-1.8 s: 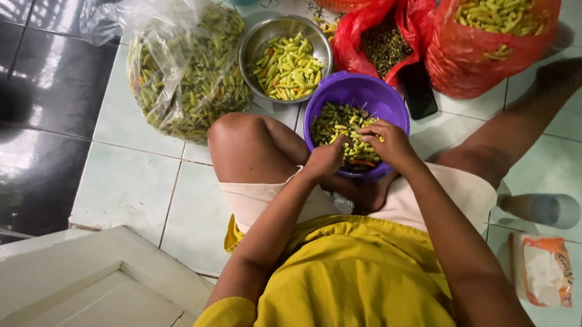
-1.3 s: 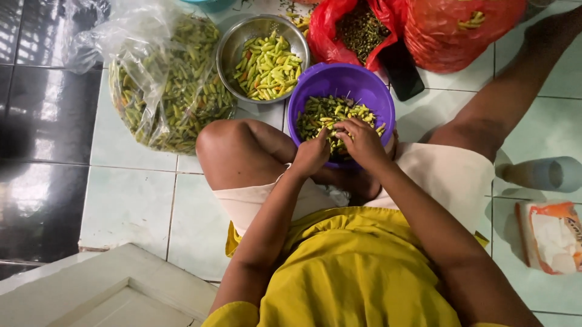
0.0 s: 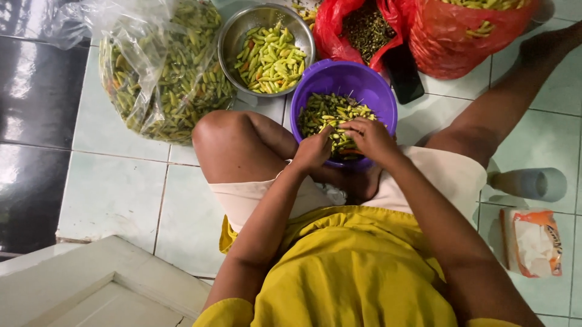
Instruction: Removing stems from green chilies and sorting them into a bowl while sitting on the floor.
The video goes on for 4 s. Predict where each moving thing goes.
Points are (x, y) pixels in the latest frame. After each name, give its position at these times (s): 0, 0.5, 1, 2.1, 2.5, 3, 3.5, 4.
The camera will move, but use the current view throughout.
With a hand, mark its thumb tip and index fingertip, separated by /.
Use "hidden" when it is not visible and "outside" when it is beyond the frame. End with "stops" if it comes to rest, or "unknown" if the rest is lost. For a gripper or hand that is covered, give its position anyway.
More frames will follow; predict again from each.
left hand: (329, 143)/(331, 131) (326, 143)/(328, 130) (327, 145)/(328, 132) (310, 122)/(317, 126) (308, 122)/(321, 103) (299, 119)/(308, 103) (323, 128)/(321, 117) (321, 129)/(321, 118)
right hand: (346, 132)/(341, 128) (337, 136)/(337, 132) (333, 138)/(332, 133) (314, 127)/(305, 121) (318, 92)/(312, 82) (338, 136)/(334, 128) (323, 121)/(323, 116) (326, 119)/(325, 121)

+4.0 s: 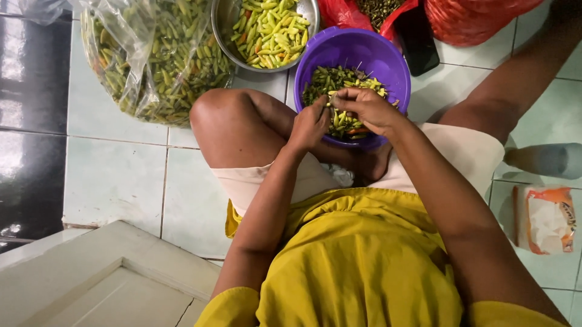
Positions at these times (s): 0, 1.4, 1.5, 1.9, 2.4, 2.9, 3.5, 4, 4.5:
right hand: (332, 99)/(331, 100) (328, 99)/(333, 95) (325, 103)/(329, 98) (333, 103)/(335, 101) (333, 93)/(331, 93) (326, 100)/(322, 86) (324, 105)/(325, 102) (326, 46)/(325, 54) (341, 109)/(341, 104)

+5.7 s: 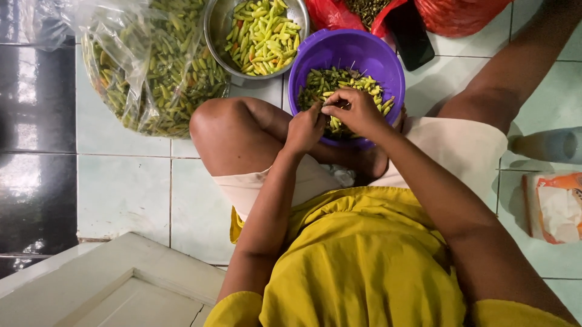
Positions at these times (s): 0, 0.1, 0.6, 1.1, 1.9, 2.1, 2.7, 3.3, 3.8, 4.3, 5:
left hand: (322, 116)/(319, 104) (322, 116)/(320, 102) (320, 112)/(316, 98) (319, 107)/(313, 95) (320, 106)/(325, 102) (320, 109)/(320, 98) (325, 112)/(321, 99) (328, 120)/(327, 104) (328, 121)/(329, 105) (330, 119)/(330, 108) (329, 122)/(326, 103)
right hand: (325, 110)/(327, 104) (326, 108)/(327, 104) (351, 80)/(350, 63) (339, 106)/(338, 99) (337, 107)/(328, 96) (332, 108)/(330, 101) (330, 103)/(329, 98) (330, 113)/(331, 114) (332, 110)/(334, 113) (354, 81)/(355, 74) (326, 114)/(326, 107)

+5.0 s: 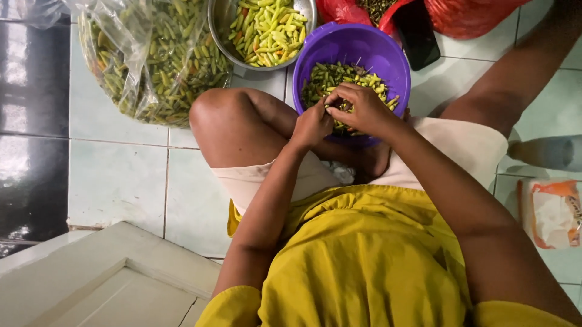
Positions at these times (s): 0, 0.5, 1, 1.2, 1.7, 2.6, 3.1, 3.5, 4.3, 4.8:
left hand: (331, 117)/(329, 98) (328, 109)/(316, 80) (320, 102)/(303, 74) (315, 103)/(298, 75) (307, 101)/(288, 77) (322, 108)/(315, 76) (329, 113)/(323, 83) (328, 116)/(328, 86) (328, 114)/(327, 85) (330, 120)/(333, 102)
right hand: (330, 109)/(330, 102) (330, 65)/(329, 57) (338, 96)/(334, 91) (358, 93)/(360, 85) (326, 109)/(323, 95) (344, 100)/(341, 88) (336, 94)/(337, 89) (331, 109)/(332, 106) (329, 105)/(331, 101) (328, 109)/(331, 111)

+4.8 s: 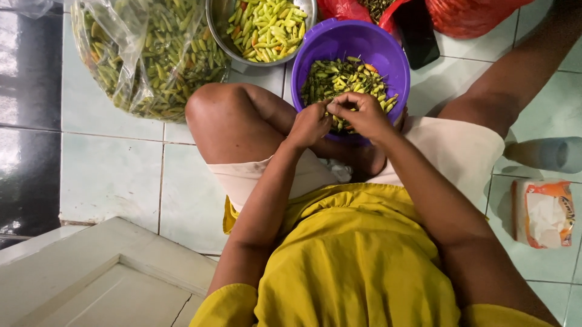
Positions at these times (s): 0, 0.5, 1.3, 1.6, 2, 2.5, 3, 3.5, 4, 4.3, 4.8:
small bunch of green chilies: hidden (319, 104) (322, 104) (328, 108) (326, 102) (321, 100) (319, 100) (324, 97) (315, 97) (307, 95) (318, 98)
left hand: (330, 118)/(333, 100) (321, 105)/(329, 97) (322, 107)/(331, 91) (326, 115)/(328, 100) (324, 108)/(327, 93) (320, 105)/(324, 90) (321, 101)/(330, 90) (323, 107)/(325, 90) (317, 106)/(326, 99) (311, 93)/(323, 95) (315, 111)/(318, 88)
right hand: (329, 107)/(332, 109) (334, 119)/(341, 112) (340, 108)/(341, 102) (341, 101)/(340, 97) (335, 99)/(335, 97) (336, 105)/(335, 103) (351, 106)/(345, 86) (331, 88)/(335, 85) (334, 87)/(332, 84) (326, 101)/(330, 92) (347, 86)/(338, 80)

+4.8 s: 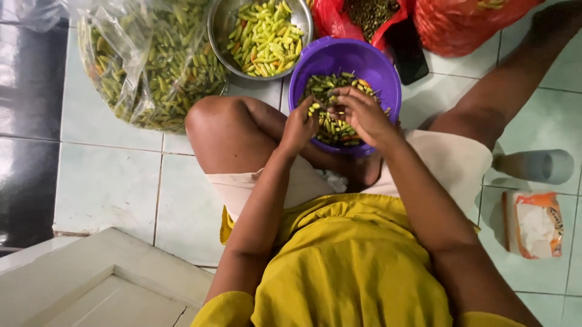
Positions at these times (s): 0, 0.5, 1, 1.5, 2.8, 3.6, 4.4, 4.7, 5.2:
green chili: hidden hidden hidden hidden (370, 69) (328, 109) (328, 114) (329, 114) hidden
left hand: (310, 121)/(313, 99) (316, 126)/(315, 104) (322, 127)/(321, 97) (322, 129)/(323, 120) (322, 125)/(323, 128) (322, 124)/(322, 109) (324, 122)/(326, 110) (324, 123)/(327, 110) (324, 126)/(327, 114)
right hand: (340, 97)/(332, 91) (317, 124)/(319, 109) (328, 126)/(330, 120) (314, 80)/(312, 65) (374, 82)/(373, 72) (333, 112)/(332, 106) (334, 111)/(334, 111) (335, 109)/(334, 111) (337, 80)/(335, 69)

